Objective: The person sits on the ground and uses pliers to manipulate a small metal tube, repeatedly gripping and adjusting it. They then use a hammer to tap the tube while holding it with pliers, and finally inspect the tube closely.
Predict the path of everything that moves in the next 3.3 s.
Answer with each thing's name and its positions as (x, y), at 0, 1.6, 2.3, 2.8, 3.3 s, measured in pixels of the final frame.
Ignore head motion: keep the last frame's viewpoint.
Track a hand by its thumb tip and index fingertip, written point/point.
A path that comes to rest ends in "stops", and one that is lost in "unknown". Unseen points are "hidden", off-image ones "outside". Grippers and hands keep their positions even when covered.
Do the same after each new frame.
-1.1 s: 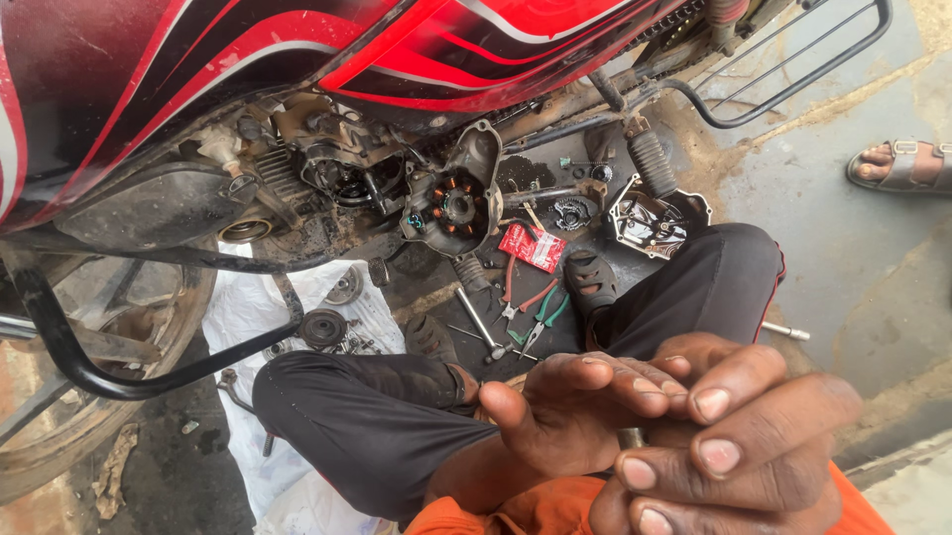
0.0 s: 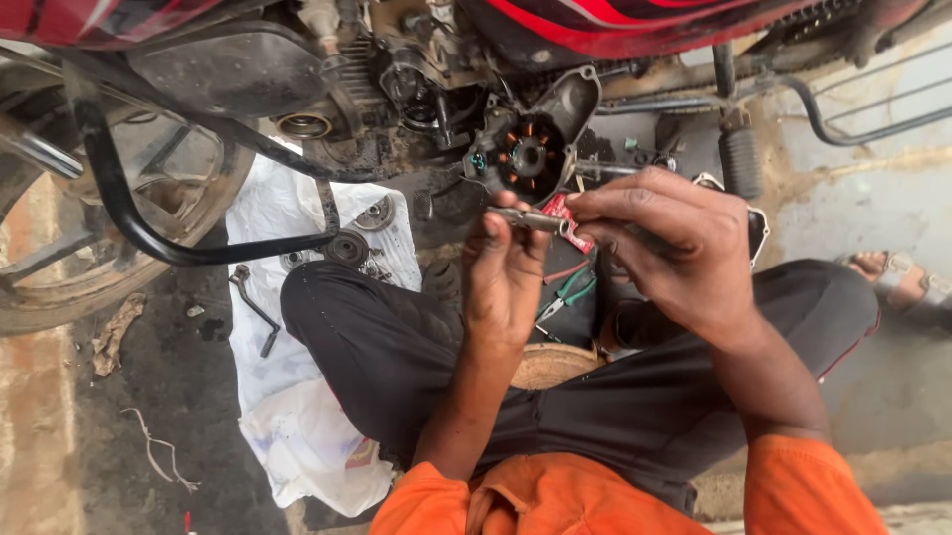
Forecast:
small metal tube: (528, 220) (665, 271) (627, 272) (640, 277) (622, 284)
white plastic bag with red packets: (315, 443) (319, 443) hidden hidden (344, 448)
left hand: (495, 225)/(507, 203) (400, 405)/(391, 406) unknown
right hand: (582, 229)/(577, 200) (691, 247)/(684, 257) (629, 255)/(634, 257) (645, 261)/(643, 259) (624, 269)/(631, 269)

